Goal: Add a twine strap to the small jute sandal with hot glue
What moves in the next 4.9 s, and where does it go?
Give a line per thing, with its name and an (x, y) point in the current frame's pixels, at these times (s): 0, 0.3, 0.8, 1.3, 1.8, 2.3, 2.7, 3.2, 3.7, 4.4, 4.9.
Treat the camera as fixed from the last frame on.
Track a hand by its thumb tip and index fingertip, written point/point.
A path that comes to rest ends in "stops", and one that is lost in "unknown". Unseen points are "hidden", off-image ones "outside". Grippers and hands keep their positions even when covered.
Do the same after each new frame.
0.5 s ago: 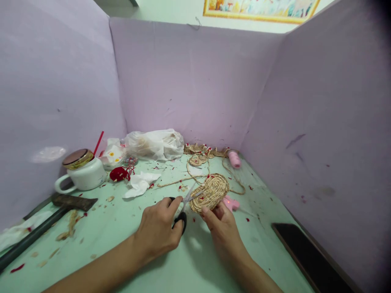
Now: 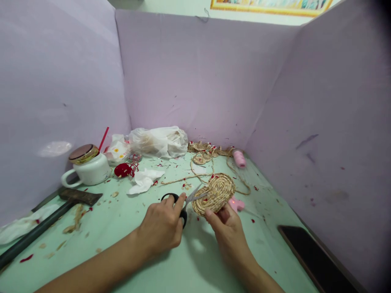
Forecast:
small jute sandal: (213, 194) (213, 194) (219, 191) (218, 191) (224, 220) (223, 236) (199, 205) (181, 227) (184, 227) (184, 223) (184, 223)
black-handled scissors: (185, 203) (184, 204) (188, 203) (181, 202) (185, 206) (187, 209) (170, 194) (158, 207) (155, 207) stops
left hand: (178, 217)/(184, 194) (172, 221)/(183, 197) (181, 223)/(192, 203) (183, 211)/(182, 194) (193, 217)/(190, 200) (198, 226)/(191, 207) (181, 204)/(174, 188) (154, 217)/(154, 217) (169, 247)/(177, 237) (170, 239)/(174, 235) (172, 242)/(175, 236)
right hand: (206, 208)/(206, 199) (205, 210)/(206, 201) (211, 205)/(212, 195) (213, 204)/(215, 195) (224, 210)/(221, 221) (218, 225)/(216, 222) (228, 192)/(212, 190) (194, 205)/(191, 200) (184, 258)/(186, 238) (198, 238)/(194, 237) (199, 239)/(195, 239)

